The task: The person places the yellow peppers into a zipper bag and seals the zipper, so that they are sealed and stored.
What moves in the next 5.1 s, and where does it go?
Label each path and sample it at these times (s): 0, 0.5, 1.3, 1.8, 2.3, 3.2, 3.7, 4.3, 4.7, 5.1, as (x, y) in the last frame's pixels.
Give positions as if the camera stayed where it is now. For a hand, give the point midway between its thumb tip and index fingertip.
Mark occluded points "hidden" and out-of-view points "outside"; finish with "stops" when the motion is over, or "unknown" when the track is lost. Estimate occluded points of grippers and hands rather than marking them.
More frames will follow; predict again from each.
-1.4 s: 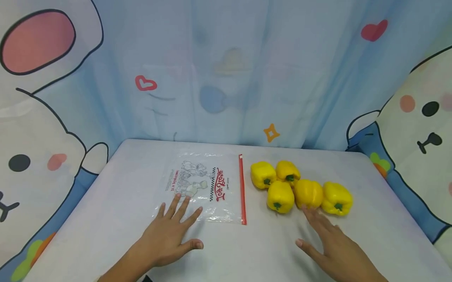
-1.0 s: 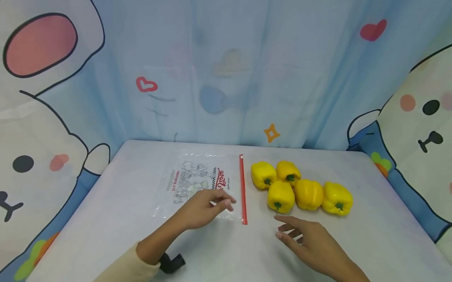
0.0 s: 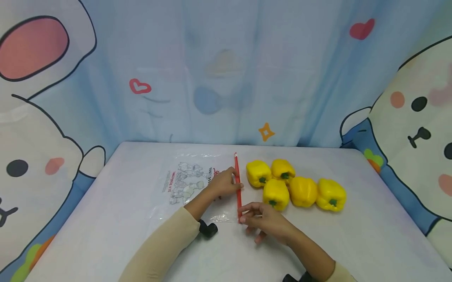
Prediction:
left hand: (253, 179) (251, 179) (247, 178) (245, 173) (246, 170) (243, 173) stops
right hand: (251, 211) (252, 199) (251, 199) (250, 199) (250, 198) (251, 197) (274, 186) (348, 177) (348, 183) (343, 186)

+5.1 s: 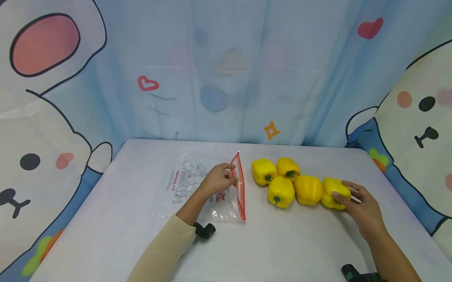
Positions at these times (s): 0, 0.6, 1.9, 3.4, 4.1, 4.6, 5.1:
yellow bell pepper: (335, 193) (336, 193) (326, 176) (250, 174) (244, 176) (241, 180) (240, 178)
right hand: (348, 185) (346, 185) (339, 172) (267, 171) (261, 173) (256, 174) (253, 173)

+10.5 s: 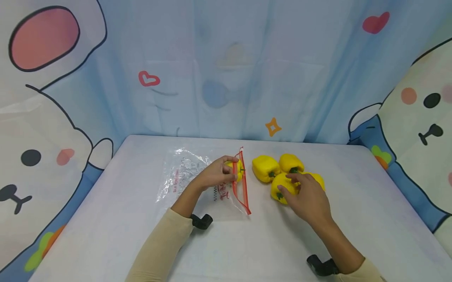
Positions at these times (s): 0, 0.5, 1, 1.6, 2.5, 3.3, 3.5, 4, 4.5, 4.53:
yellow bell pepper: (284, 188) (284, 188) (284, 189) (284, 190) (279, 196) (278, 194) (278, 193) (276, 193) (272, 184) (272, 184)
right hand: (294, 181) (294, 184) (296, 186) (294, 187) (288, 194) (293, 190) (294, 189) (293, 187) (290, 180) (290, 180)

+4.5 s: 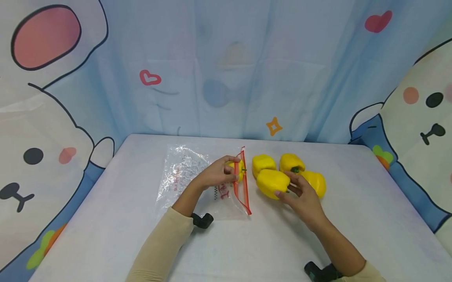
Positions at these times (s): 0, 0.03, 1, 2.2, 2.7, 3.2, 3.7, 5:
yellow bell pepper: (273, 183) (272, 183) (258, 174) (247, 174) (244, 174) (240, 174) (238, 174) (235, 173)
right hand: (291, 180) (290, 179) (278, 172) (266, 173) (263, 172) (257, 172) (256, 170) (253, 169)

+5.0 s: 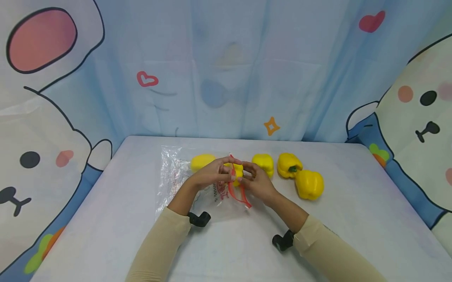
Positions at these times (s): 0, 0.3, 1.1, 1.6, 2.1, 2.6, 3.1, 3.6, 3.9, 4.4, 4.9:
right hand: (252, 170) (252, 169) (249, 168) (253, 170) (293, 172) (331, 168) (327, 172) (322, 179) stops

